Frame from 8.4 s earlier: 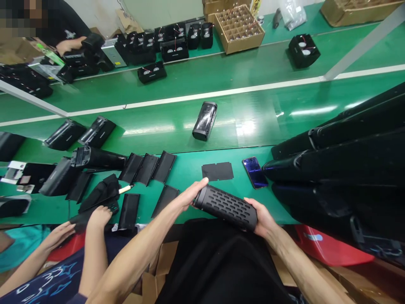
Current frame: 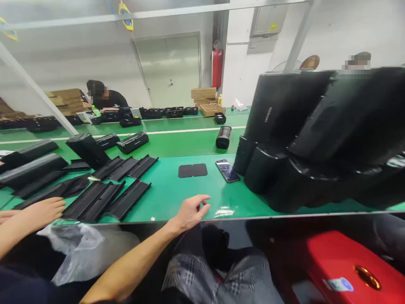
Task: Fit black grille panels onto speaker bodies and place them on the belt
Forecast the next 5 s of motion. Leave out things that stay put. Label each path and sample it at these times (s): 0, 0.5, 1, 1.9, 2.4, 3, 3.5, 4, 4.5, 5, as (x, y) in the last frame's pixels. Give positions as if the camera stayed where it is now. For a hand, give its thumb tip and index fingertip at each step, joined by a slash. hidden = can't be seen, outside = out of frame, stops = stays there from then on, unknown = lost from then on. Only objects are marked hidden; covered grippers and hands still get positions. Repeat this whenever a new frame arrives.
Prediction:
black speaker body: (223, 137) (228, 136) (206, 140) (177, 172) (172, 144) stops
black curved grille panel: (128, 199) (128, 199) (128, 199) (135, 203) (151, 164) (181, 159) (182, 159) stops

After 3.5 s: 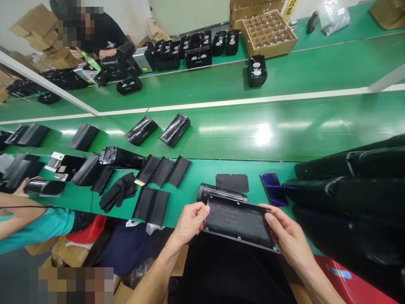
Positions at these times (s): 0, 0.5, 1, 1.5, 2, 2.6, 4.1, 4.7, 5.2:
left hand: (210, 206)/(202, 220) (210, 205)/(201, 221) (210, 209)/(203, 222) (211, 212)/(202, 225) (211, 220)/(202, 225) (208, 212)/(203, 219) (210, 203)/(202, 216) (208, 201)/(202, 214) (207, 200)/(202, 213)
right hand: (265, 213)/(258, 207) (264, 214)/(255, 209) (264, 216)/(259, 210) (265, 219)/(260, 212) (266, 225)/(263, 211) (260, 218)/(257, 210) (258, 213)/(253, 209) stops

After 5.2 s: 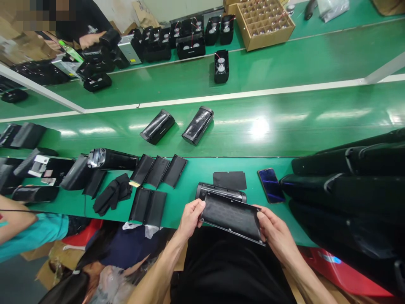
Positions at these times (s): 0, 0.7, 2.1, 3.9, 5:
black speaker body: (221, 193) (221, 199) hidden (229, 199) (241, 241)
black curved grille panel: (232, 218) (183, 200) (203, 206) (214, 198) hidden
left hand: (204, 201)/(200, 214) (163, 197)/(193, 188) (189, 203)/(208, 190) (216, 199)/(223, 184) (212, 241)/(212, 205)
right hand: (258, 211)/(251, 208) (230, 192)/(229, 183) unknown

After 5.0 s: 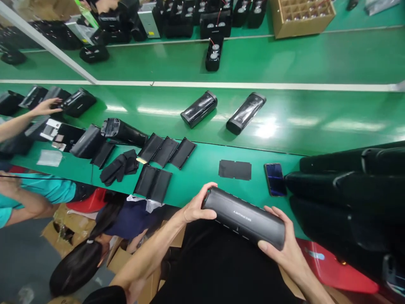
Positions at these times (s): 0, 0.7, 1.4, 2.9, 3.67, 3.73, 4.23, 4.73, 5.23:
black speaker body: (244, 219) (241, 200) (226, 188) (242, 217) (236, 222) (237, 219) (241, 221) (235, 211) (234, 211)
black curved grille panel: hidden (243, 199) hidden hidden hidden hidden hidden (233, 221) (234, 209)
left hand: (216, 215)/(218, 186) (219, 193)/(223, 182) (234, 189)/(233, 176) (220, 217)/(214, 192) (241, 233)/(240, 209) (240, 230)/(239, 208) (219, 221)/(218, 197) unknown
right hand: (262, 239)/(274, 210) (261, 201)/(255, 205) (262, 191)/(258, 176) (263, 229)/(266, 208) (255, 229)/(256, 206) (255, 226)/(255, 205) (260, 230)/(264, 207) (257, 206)/(255, 199) (254, 200)/(252, 199)

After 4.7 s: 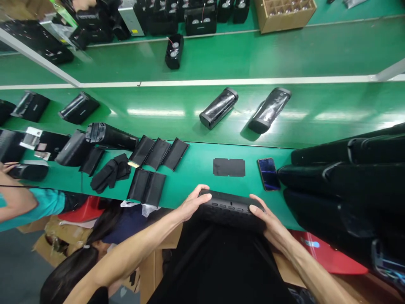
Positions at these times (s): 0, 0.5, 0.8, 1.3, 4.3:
black speaker body: (230, 209) (230, 210) (229, 207) (229, 205) (179, 271)
black curved grille panel: (229, 220) (230, 208) (230, 204) (231, 201) hidden
right hand: (251, 203)/(250, 195) (249, 197)/(247, 196) (245, 196)/(241, 199) (245, 197)/(240, 201) (179, 270)/(176, 261)

